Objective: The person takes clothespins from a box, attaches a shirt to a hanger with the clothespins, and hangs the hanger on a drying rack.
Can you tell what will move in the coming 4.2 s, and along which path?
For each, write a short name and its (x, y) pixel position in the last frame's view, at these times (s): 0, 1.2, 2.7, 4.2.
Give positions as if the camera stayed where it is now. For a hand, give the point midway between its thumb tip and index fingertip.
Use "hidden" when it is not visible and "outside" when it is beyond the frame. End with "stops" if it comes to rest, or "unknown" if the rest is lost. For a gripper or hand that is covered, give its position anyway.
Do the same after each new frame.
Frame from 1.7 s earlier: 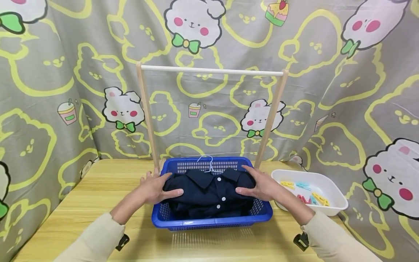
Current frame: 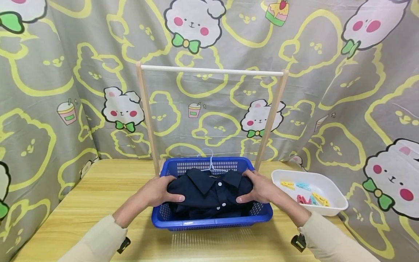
light blue hanger: (211, 163) (213, 155) (214, 155) (216, 148)
left hand: (179, 190) (179, 188) (166, 186) (169, 176)
right hand: (240, 189) (243, 185) (244, 190) (252, 175)

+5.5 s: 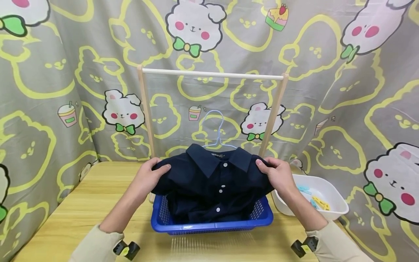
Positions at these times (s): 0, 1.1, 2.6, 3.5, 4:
left hand: (168, 168) (173, 168) (171, 181) stops
right hand: (258, 163) (259, 161) (260, 163) (267, 159) (274, 156)

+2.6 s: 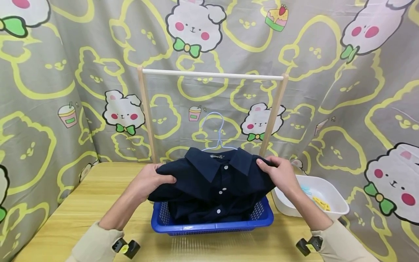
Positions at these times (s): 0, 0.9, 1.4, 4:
right hand: (260, 163) (267, 159) (274, 156) unknown

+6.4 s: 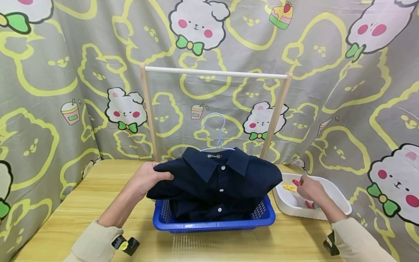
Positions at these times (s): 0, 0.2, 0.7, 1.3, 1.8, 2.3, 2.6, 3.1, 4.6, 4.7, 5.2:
light blue hanger: (220, 140) (220, 140) (220, 140) (219, 140) (219, 139) (218, 139) (218, 139) (219, 139) (222, 131) stops
red clothespin: (297, 181) (296, 179) (294, 169) (286, 157) (277, 144) (264, 136) (256, 135) (240, 134) (194, 147) (193, 149) (186, 151)

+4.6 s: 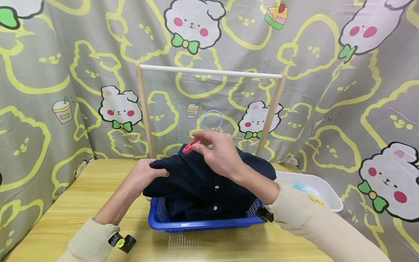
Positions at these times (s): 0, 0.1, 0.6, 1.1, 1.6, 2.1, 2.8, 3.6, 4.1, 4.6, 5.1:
light blue hanger: (218, 130) (218, 130) (218, 133) (218, 136) (218, 138) (220, 138) (221, 139) (219, 138) (220, 138) (219, 137) (220, 129)
red clothespin: (190, 146) (189, 148) (182, 150) (181, 150) (180, 152) (181, 152) (181, 154) (179, 151) stops
right hand: (192, 141) (190, 141) (182, 147) (180, 149) (178, 152) (180, 152) (180, 153) (174, 152) (173, 151) (175, 145) (183, 142)

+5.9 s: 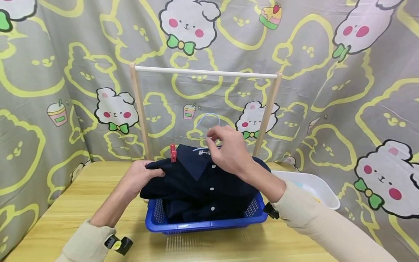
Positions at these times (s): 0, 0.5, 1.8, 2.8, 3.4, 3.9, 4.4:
light blue hanger: (215, 125) (213, 140) stops
right hand: (207, 139) (230, 135) (278, 146) (286, 177) (286, 181) (287, 187) (287, 189)

